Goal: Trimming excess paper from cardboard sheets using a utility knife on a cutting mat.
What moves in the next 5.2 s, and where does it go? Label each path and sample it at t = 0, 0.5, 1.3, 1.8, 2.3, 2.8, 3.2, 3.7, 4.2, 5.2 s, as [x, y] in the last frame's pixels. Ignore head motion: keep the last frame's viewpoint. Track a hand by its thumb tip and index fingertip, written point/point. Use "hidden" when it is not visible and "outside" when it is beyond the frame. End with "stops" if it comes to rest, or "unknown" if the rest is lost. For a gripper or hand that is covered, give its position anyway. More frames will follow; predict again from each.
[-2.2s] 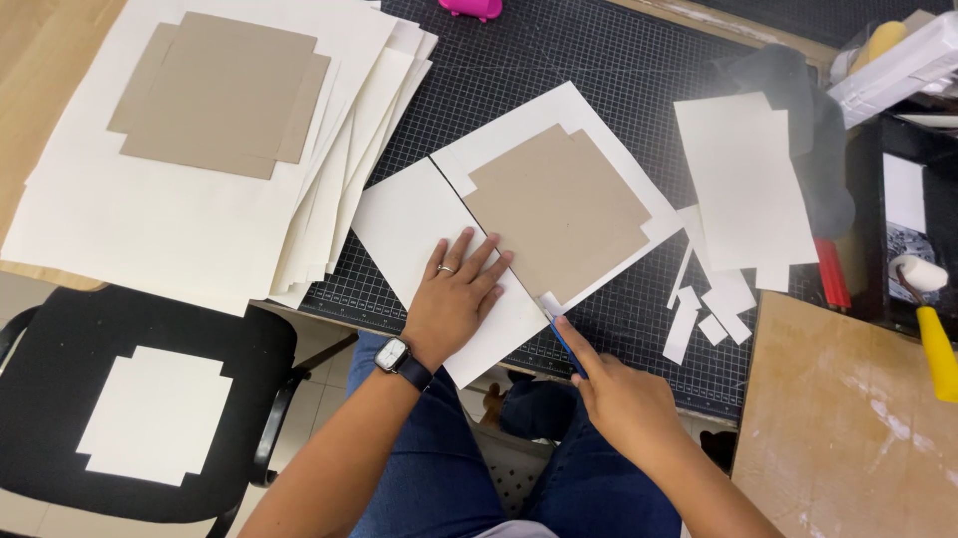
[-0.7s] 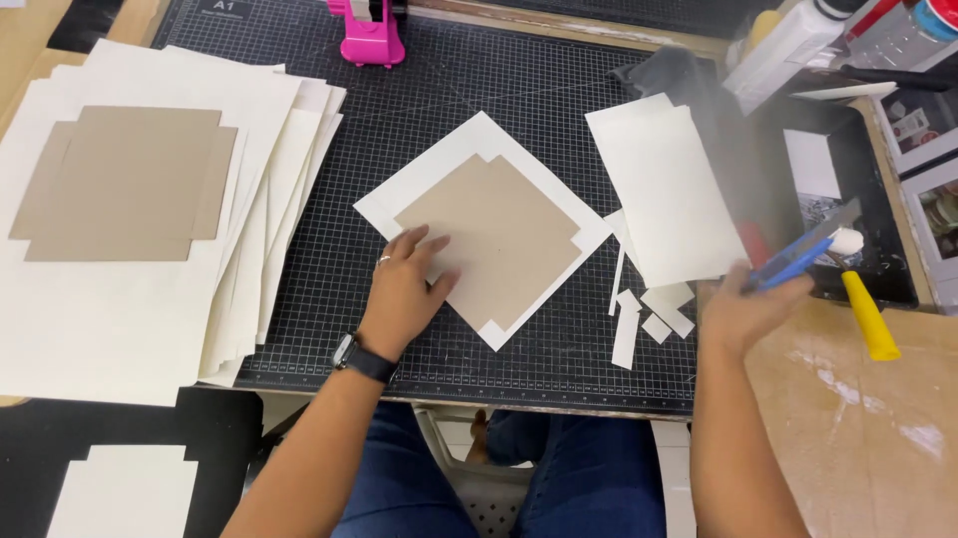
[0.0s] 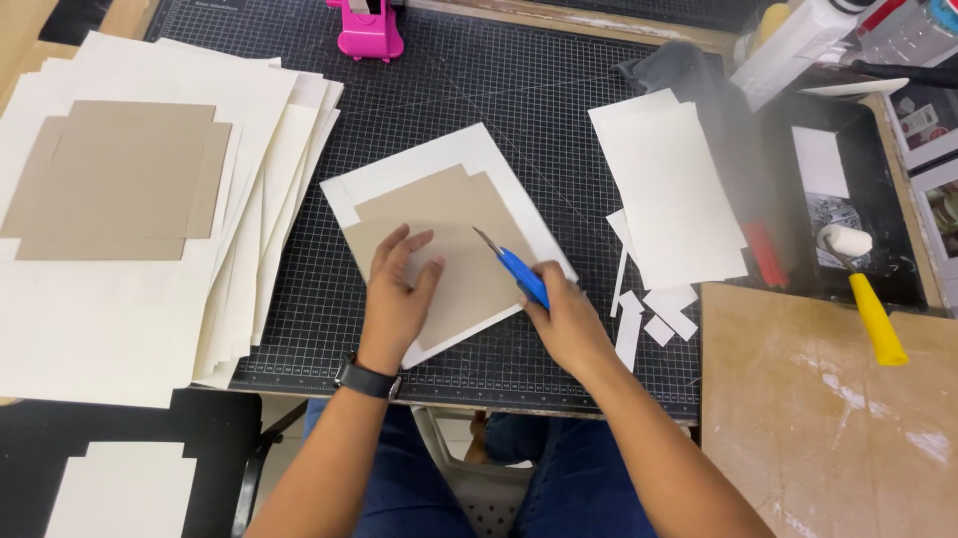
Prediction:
blue utility knife: [518, 272] [559, 330] [554, 328] [562, 332] [592, 273] [538, 255] [505, 316] [493, 375] [489, 374] [474, 347]
left hand: [439, 263]/[431, 235] [516, 300]/[507, 276] [519, 302]/[507, 277] [517, 301]/[506, 276] [510, 309]/[496, 274] [409, 232]/[382, 215] [434, 231]/[438, 201] [436, 321]/[433, 288] [436, 322]/[432, 288] [443, 329]/[432, 289]
right hand: [530, 303]/[536, 274] [553, 357]/[556, 304] [556, 359]/[549, 305] [574, 368]/[559, 321] [583, 312]/[591, 261] [522, 272]/[541, 246] [486, 336]/[506, 291] [495, 401]/[479, 349] [491, 398]/[476, 345] [505, 392]/[474, 343]

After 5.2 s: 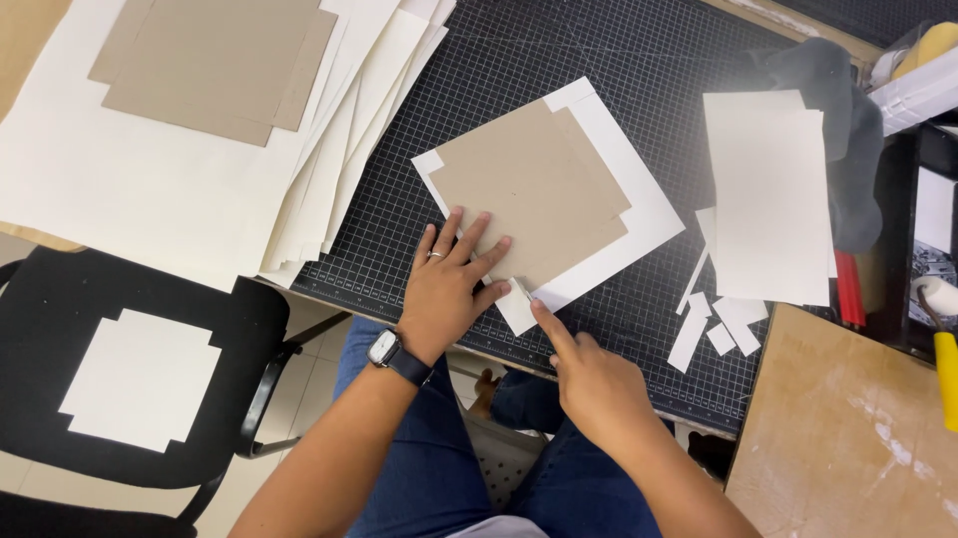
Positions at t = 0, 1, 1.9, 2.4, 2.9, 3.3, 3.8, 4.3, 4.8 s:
blue utility knife: [536, 311] [555, 377] [723, 371] [651, 340] [601, 320] [599, 321] [595, 316] [608, 384] [592, 288]
notched cardboard sheet with white paper backing: [528, 196] [528, 203] [531, 203] [505, 207] [495, 214] stops
small white paper corner scrap: [516, 309] [516, 309] [690, 319] stops
left hand: [508, 286]/[508, 242] [509, 311]/[503, 243] [573, 275]/[590, 255] [584, 273]/[589, 269] [563, 282]/[561, 271] [564, 282]/[564, 271] [567, 282]/[564, 268] [569, 281]/[559, 273] [487, 163]/[478, 127]
right hand: [557, 362]/[537, 307] [548, 406]/[560, 342] [702, 391]/[726, 341] [639, 365]/[657, 308] [597, 349]/[604, 295] [592, 349]/[600, 294] [595, 352]/[593, 298] [609, 416]/[609, 353] [602, 287]/[628, 257]

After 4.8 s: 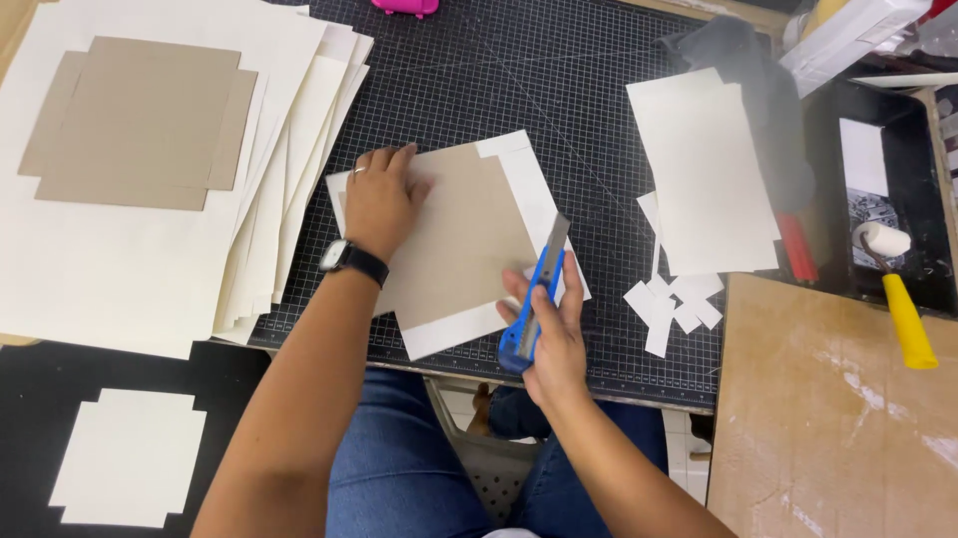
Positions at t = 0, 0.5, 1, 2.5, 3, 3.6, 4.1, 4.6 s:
blue utility knife: [537, 293] [579, 191] [563, 228] [573, 289] [587, 343] [602, 289] [631, 281] [584, 261]
notched cardboard sheet with white paper backing: [442, 239] [476, 259] [469, 256] [465, 259] [468, 258] [467, 255] [469, 259] [462, 252]
wide white paper strip: hidden hidden hidden hidden [567, 244] [567, 244] [603, 228] [614, 234]
left hand: [426, 187]/[411, 154] [442, 289]/[422, 253] [532, 254]/[532, 237] [540, 260]/[531, 236] [543, 257]/[532, 234] [542, 259]/[529, 233] [538, 258]/[533, 239] [400, 295]/[398, 269]
right hand: [543, 291]/[568, 256] [570, 200]/[599, 158] [555, 248]/[557, 201] [574, 320]/[569, 276] [587, 370]/[585, 319] [594, 322]/[596, 273] [618, 310]/[633, 260] [577, 264]/[608, 225]

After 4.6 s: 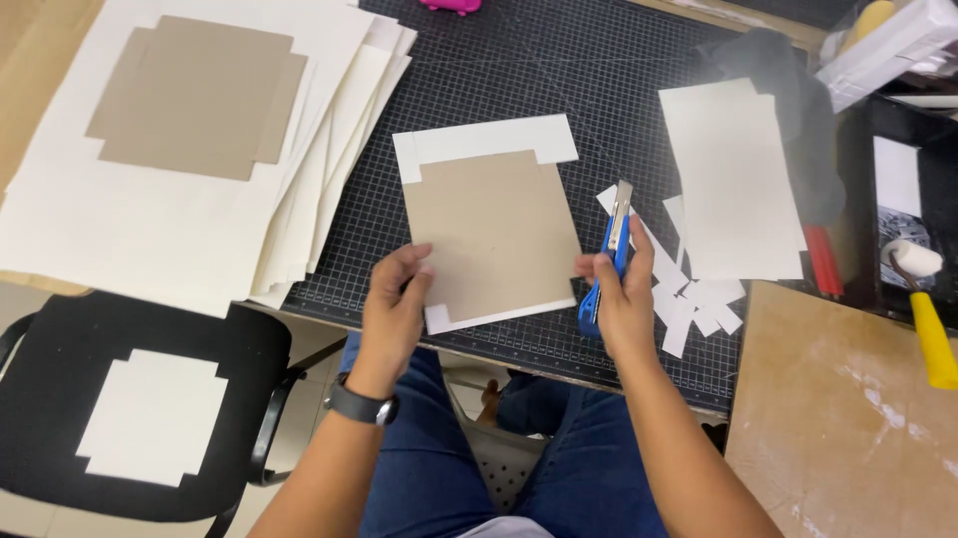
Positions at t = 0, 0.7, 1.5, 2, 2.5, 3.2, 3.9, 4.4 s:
blue utility knife: [611, 254] [617, 289] [615, 337] [601, 345] [599, 355] [670, 342] [607, 217] [606, 229]
notched cardboard sheet with white paper backing: [493, 236] [516, 230] [511, 236] stops
tiny white paper square: hidden hidden hidden [598, 299] [598, 299] [648, 296] hidden hidden
left hand: [429, 273]/[430, 249] [462, 187]/[454, 158] [555, 308]/[556, 291] [571, 303]/[568, 292] [575, 303]/[567, 294] [567, 285]/[568, 279] [576, 237]/[576, 220] [580, 238]/[576, 220]
right hand: [604, 256]/[636, 220] [625, 281]/[648, 255] [605, 357]/[617, 307] [595, 363]/[602, 314] [595, 376]/[600, 328] [652, 364]/[668, 317] [601, 234]/[606, 192] [605, 253]/[604, 216]

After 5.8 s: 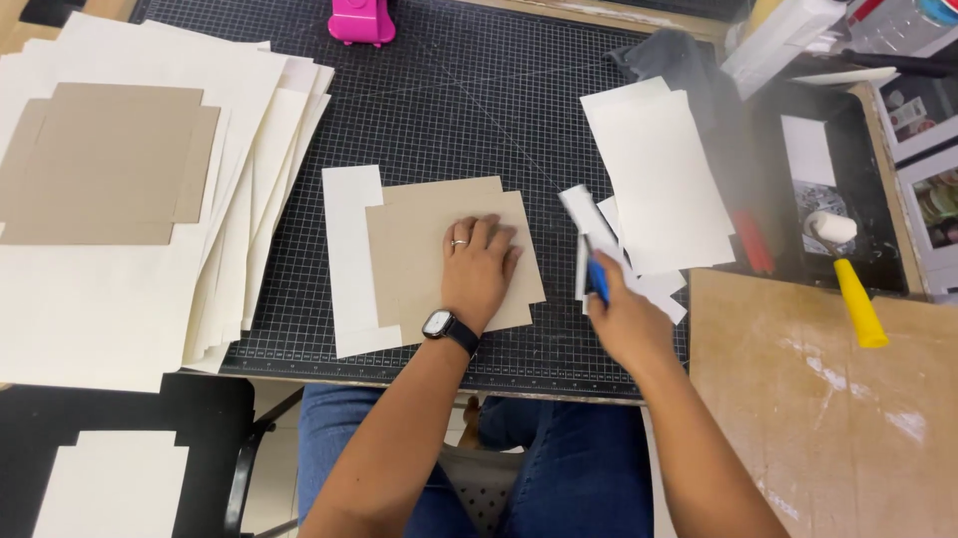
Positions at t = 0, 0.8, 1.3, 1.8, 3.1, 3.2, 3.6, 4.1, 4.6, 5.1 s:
blue utility knife: [597, 278] [558, 264] [506, 365] [493, 356] [624, 367] [650, 352] [558, 300] [570, 260] [508, 319] [479, 365]
notched cardboard sheet with white paper backing: [454, 260] [461, 240] [462, 242] [460, 241] [462, 240] [462, 240] [475, 239] [466, 249] [453, 235] [449, 237]
small white paper rectangle: hidden hidden [453, 342] [453, 342] [578, 320] [612, 304] hidden hidden hidden hidden
left hand: [516, 252]/[510, 235] [488, 324]/[495, 305] [448, 323]/[438, 290] [449, 324]/[437, 290] [389, 294]/[400, 267] [371, 277]/[379, 249] [405, 205]/[410, 177] [408, 235]/[396, 232] [411, 271]/[352, 228] [431, 321]/[432, 298]
right hand: [591, 301]/[595, 259] [545, 277]/[563, 234] [508, 387]/[493, 336] [503, 388]/[489, 337] [620, 390]/[616, 335] [640, 373]/[645, 325] [558, 297]/[581, 263] [571, 252]/[598, 225] [501, 337]/[508, 283] [479, 386]/[469, 335]

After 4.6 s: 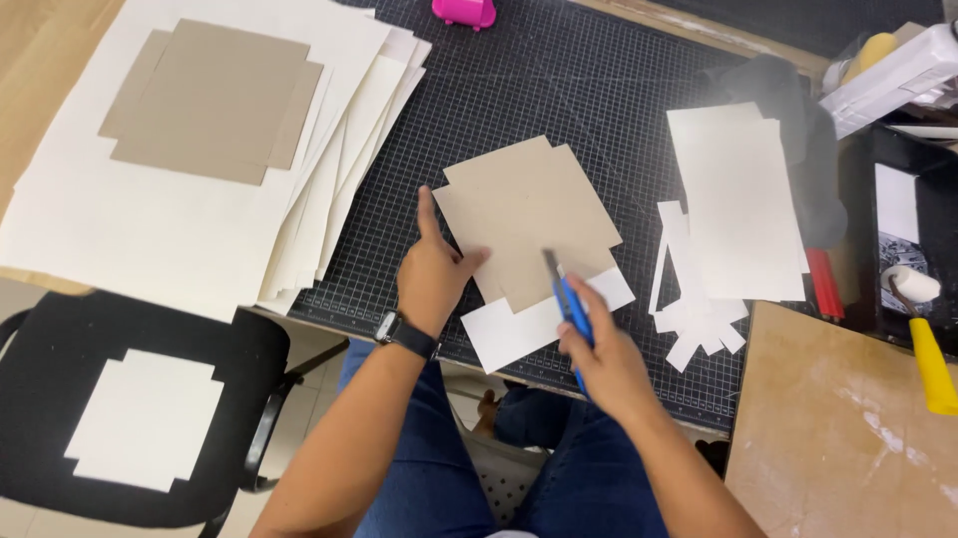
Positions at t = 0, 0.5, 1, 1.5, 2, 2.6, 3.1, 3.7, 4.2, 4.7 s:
blue utility knife: [572, 314] [534, 354] [523, 348] [535, 364] [564, 408] [521, 389] [669, 407] [622, 272] [607, 235] [599, 234]
notched cardboard sheet with white paper backing: [527, 223] [524, 224] [521, 224] [522, 225] [524, 225] [537, 231] [538, 235] [526, 247] [505, 251] [499, 260]
white paper square: hidden [493, 339] [493, 339] [493, 339] [493, 339] [487, 349] [635, 352] [694, 337] stops
left hand: [480, 252]/[429, 201] [492, 304]/[497, 281] [491, 303]/[495, 282] [491, 302]/[495, 280] [491, 302]/[497, 280] [521, 221]/[480, 147] [522, 209]/[497, 164] [489, 234]/[460, 187] [527, 277]/[527, 252] [564, 271]/[561, 246]
right hand: [564, 330]/[577, 279] [532, 375]/[528, 324] [523, 375]/[525, 324] [541, 393]/[534, 338] [571, 438]/[561, 379] [535, 419]/[521, 365] [671, 436]/[661, 375] [628, 265]/[654, 238] [594, 255]/[606, 213] [594, 251]/[597, 211]

